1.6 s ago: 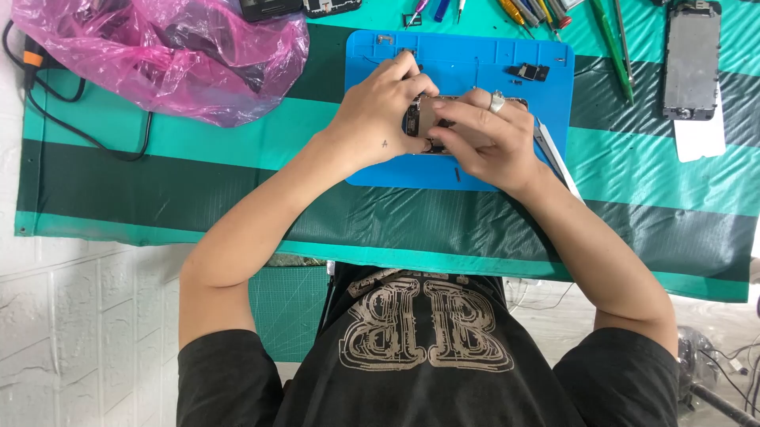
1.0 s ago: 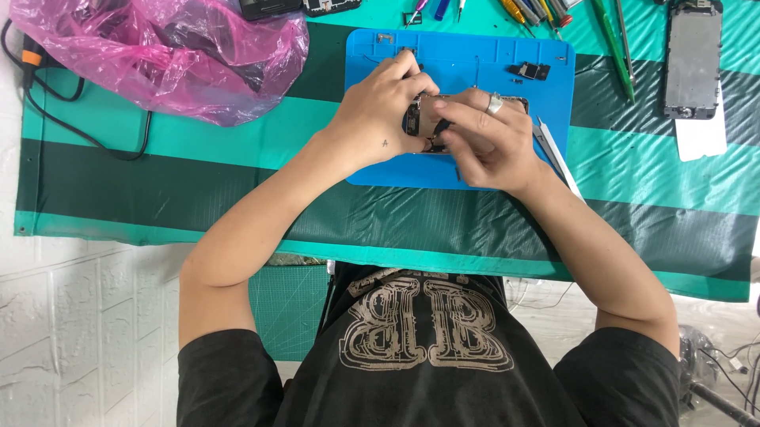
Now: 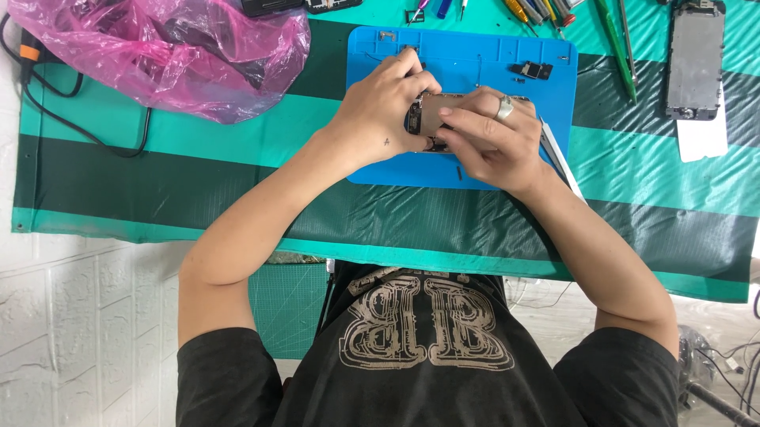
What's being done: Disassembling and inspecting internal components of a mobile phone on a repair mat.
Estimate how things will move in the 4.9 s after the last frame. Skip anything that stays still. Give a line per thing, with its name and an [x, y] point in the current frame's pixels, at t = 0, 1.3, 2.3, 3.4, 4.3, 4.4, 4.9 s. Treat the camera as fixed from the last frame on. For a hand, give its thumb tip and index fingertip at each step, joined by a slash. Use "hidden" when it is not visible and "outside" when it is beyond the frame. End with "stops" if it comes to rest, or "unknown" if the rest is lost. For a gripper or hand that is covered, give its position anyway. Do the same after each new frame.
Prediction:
gold phone back housing: [461, 121] [477, 37] [428, 51] [465, 94] [445, 63] stops
black precision screwdriver: hidden [476, 116] [475, 118] [490, 131] [484, 129] stops
left hand: [436, 141]/[434, 99] [456, 87]/[438, 56] [439, 77]/[449, 66] [460, 104]/[446, 65] [439, 92]/[443, 64] [439, 90]/[443, 67] [440, 88]/[438, 69]
right hand: [438, 128]/[442, 114] [469, 127]/[489, 122] [459, 125]/[469, 112] [463, 125]/[488, 112] [466, 125]/[479, 111] stops

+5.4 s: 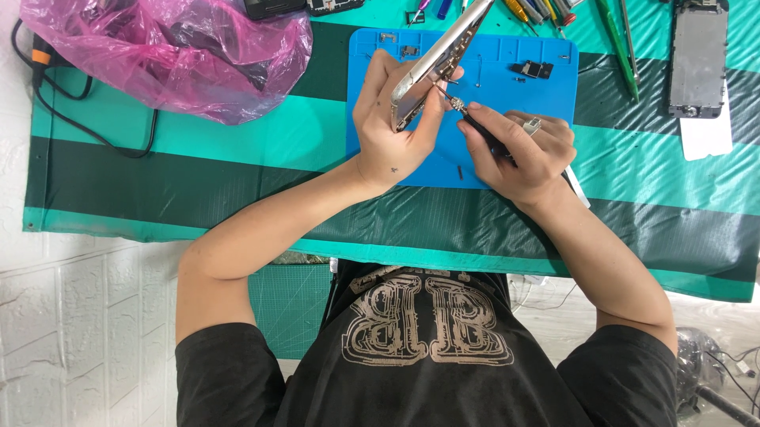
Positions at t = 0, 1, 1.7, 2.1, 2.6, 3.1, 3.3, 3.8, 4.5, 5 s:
gold phone back housing: [439, 62] [448, 53] [447, 53] [447, 50] [407, 25] [431, 31] [436, 36] [430, 41] [426, 38] [421, 36]
black precision screwdriver: [482, 128] [480, 118] [481, 116] [480, 114] [504, 110] [519, 107] [522, 106] [526, 106] stops
left hand: [439, 89]/[435, 62] [438, 86]/[448, 62] [437, 82]/[446, 56] [437, 81]/[445, 59] [444, 66]/[429, 40] [451, 77]/[414, 12] [454, 80]/[426, 14] [455, 97]/[414, 6] [454, 92]/[419, 12] [452, 86]/[421, 16]
right hand: [464, 123]/[477, 108] [458, 115]/[478, 105] [463, 112]/[473, 105] [459, 115]/[474, 100] [488, 106]/[493, 94] [502, 101]/[508, 89] [506, 99]/[511, 87] [510, 100]/[514, 86] [516, 96]/[519, 85] [514, 94]/[517, 84]

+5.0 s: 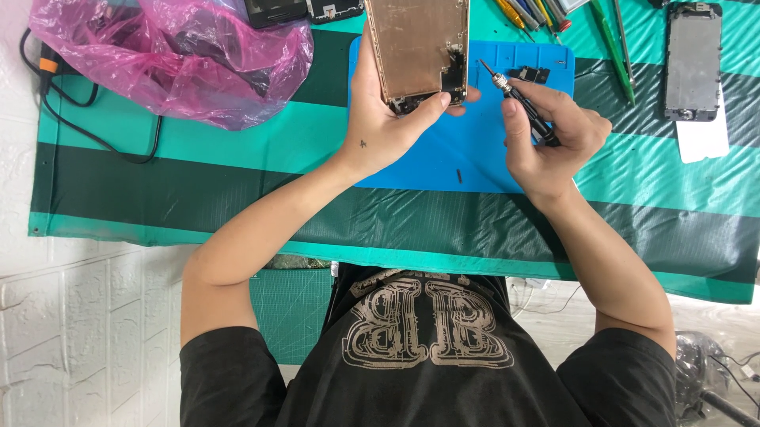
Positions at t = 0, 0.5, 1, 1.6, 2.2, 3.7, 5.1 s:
gold phone back housing: [418, 43] [433, 41] [423, 42] [423, 42] [471, 74] [480, 106] [455, 156]
black precision screwdriver: [524, 107] [525, 106] [525, 106] [531, 104] [528, 108] [697, 37] [673, 35]
left hand: [449, 91]/[417, 23] [453, 87]/[405, 7] [446, 81]/[400, 10] [443, 82]/[395, 11] [447, 105]/[416, 87] [447, 148]/[462, 104] [422, 175]/[453, 139]
right hand: [510, 98]/[512, 88] [510, 98]/[513, 87] [509, 98]/[513, 89] [519, 95]/[519, 83] [514, 97]/[515, 88] [684, 6]/[690, 1] [660, 33]/[665, 21]

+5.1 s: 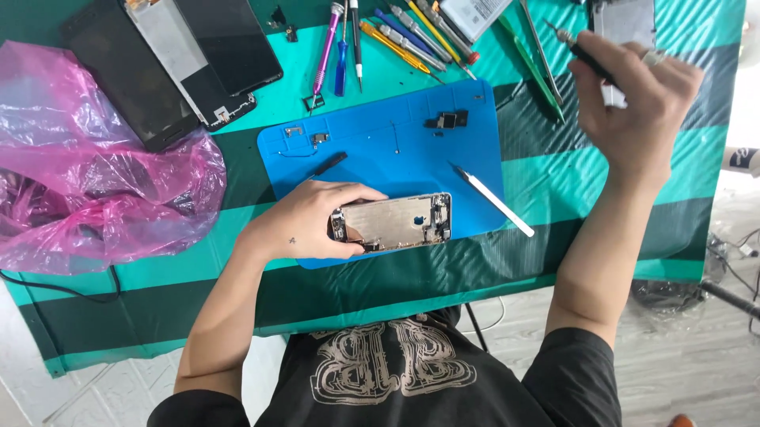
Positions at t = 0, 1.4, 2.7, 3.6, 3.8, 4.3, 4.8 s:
gold phone back housing: [391, 223] [371, 210] [393, 201] [399, 204] [397, 205] [393, 207] [380, 208]
black precision screwdriver: [588, 57] [570, 50] [513, 89] [385, 94] [346, 69] [352, 68] [355, 66]
left hand: [363, 251]/[385, 205] [348, 242]/[367, 178] [383, 229]/[392, 170] [397, 239]/[398, 168] [384, 234]/[398, 172] [379, 233]/[392, 174] [375, 244]/[383, 178]
right hand: [574, 56]/[577, 41] [573, 54]/[562, 46] [496, 82]/[507, 97] [367, 99]/[364, 85] [331, 71]/[320, 66] [337, 71]/[326, 61] [339, 70]/[328, 61]

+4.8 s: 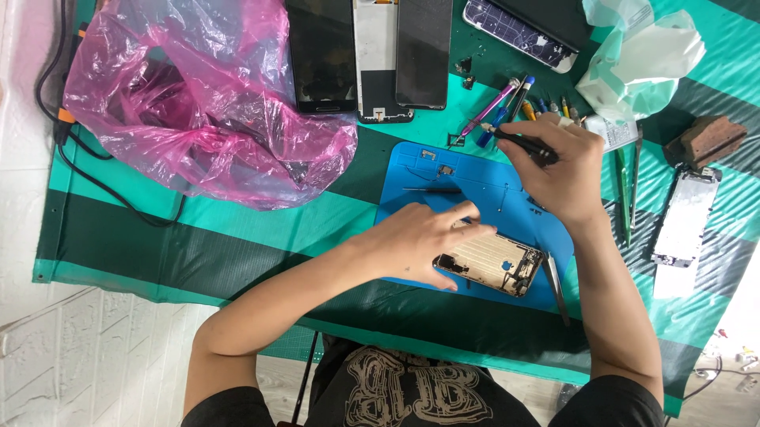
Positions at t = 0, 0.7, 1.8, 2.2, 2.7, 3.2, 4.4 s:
black precision screwdriver: [520, 140] [533, 232] [539, 235] [539, 236] [540, 238] [535, 238] [526, 232]
left hand: [450, 285]/[488, 233] [476, 212]/[490, 204] [478, 217]/[483, 216] [477, 216]/[481, 217] [474, 218]/[479, 223] [474, 210]/[480, 217] [471, 201]/[482, 205]
right hand: [502, 135]/[502, 126] [511, 234]/[522, 227] [518, 236]/[526, 230] [519, 238]/[526, 232] [518, 238]/[524, 235] [515, 235]/[517, 233] [515, 225]/[515, 229]

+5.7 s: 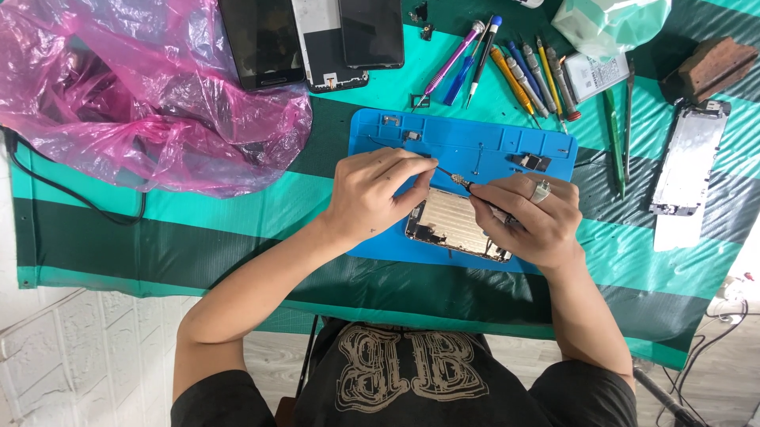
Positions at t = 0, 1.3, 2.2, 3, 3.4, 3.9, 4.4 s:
gold phone back housing: [460, 225] [460, 225] [460, 225] [460, 225] [470, 221] [479, 208] [477, 205]
black precision screwdriver: [484, 196] [486, 199] [485, 197] [526, 206] [528, 228] [524, 201] [511, 202]
left hand: [429, 166]/[436, 169] [429, 168]/[438, 170] [431, 169]/[438, 173] [419, 253]/[424, 197] [428, 231]/[439, 185] [431, 216]/[423, 205] [428, 211]/[438, 215]
right hand: [478, 190]/[470, 192] [477, 190]/[472, 194] [479, 189]/[473, 200] [501, 210]/[516, 201] [505, 240]/[519, 227] [500, 212]/[509, 196] [484, 212]/[495, 194]

